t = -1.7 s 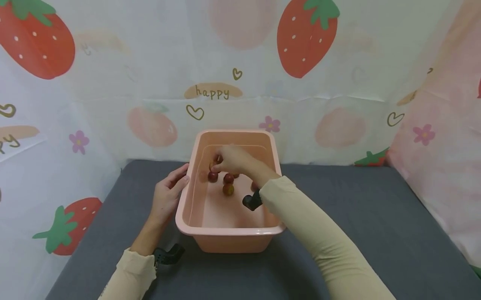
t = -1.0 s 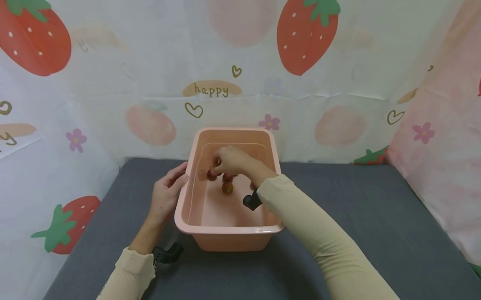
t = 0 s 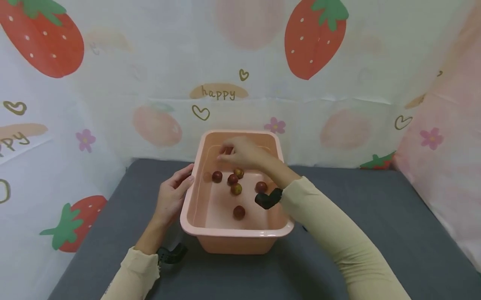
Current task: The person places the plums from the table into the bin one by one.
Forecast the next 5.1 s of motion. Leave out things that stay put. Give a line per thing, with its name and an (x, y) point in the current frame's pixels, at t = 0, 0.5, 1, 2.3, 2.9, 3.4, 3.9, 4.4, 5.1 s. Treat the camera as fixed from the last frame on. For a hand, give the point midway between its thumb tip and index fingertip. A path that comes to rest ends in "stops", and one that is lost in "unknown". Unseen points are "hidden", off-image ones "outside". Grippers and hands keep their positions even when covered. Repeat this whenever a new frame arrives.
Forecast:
red plum with yellow patch: hidden (316, 214) (316, 214) (316, 214) (316, 214) (315, 214) (315, 214) (316, 213) (323, 190)
right hand: (218, 158) (252, 148) (296, 166) (311, 199) (311, 202) (308, 205) (306, 207) (307, 205) (314, 185)

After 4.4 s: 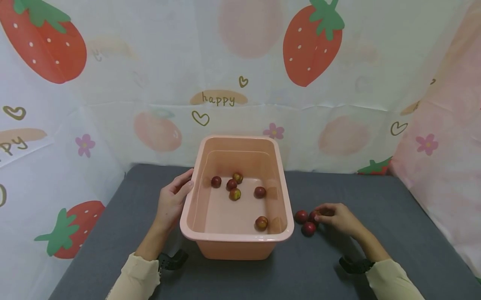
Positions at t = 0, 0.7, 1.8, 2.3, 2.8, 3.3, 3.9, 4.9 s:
red plum with yellow patch: (315, 217) (322, 194) (313, 167) (304, 151) (289, 136) (263, 136) (234, 147) (232, 162)
right hand: (306, 210) (313, 189) (304, 163) (295, 150) (281, 136) (256, 136) (227, 148) (222, 164)

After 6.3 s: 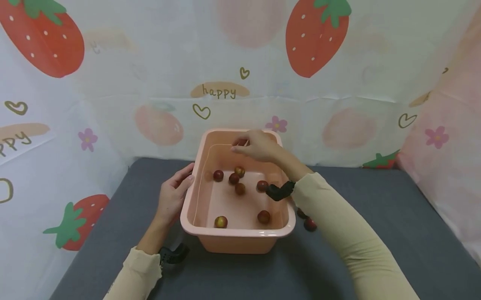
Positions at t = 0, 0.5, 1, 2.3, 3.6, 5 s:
dark red plum: (310, 224) (310, 224) (310, 224) (310, 224) (309, 224) (326, 182)
right hand: (230, 150) (266, 152) (294, 175) (304, 216) (301, 217) (318, 178)

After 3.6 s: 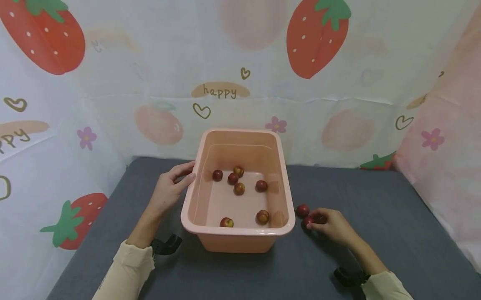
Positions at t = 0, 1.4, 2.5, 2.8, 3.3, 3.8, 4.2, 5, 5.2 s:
dark red plum: (308, 223) (325, 181) (310, 150) (303, 146) (288, 140) (268, 136) (251, 138) (231, 148) (230, 152)
right hand: (300, 217) (317, 179) (303, 150) (297, 146) (282, 139) (263, 136) (247, 139) (226, 150) (225, 154)

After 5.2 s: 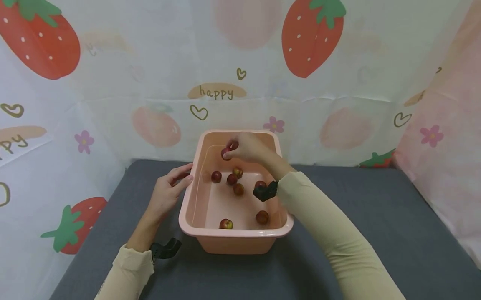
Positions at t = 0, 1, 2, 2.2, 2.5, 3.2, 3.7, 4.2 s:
dark red plum: (227, 153) (224, 161) (224, 188) stops
right hand: (223, 155) (221, 163) (222, 158) (231, 153) (251, 147) (294, 158) (298, 178) (297, 192)

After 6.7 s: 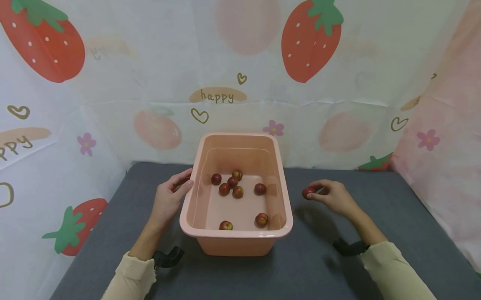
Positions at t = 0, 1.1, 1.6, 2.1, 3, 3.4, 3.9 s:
dark red plum: (308, 193) (303, 155) (289, 134) (268, 126) (241, 140) (232, 146) (222, 150)
right hand: (300, 189) (296, 154) (283, 134) (262, 127) (237, 141) (228, 145) (219, 151)

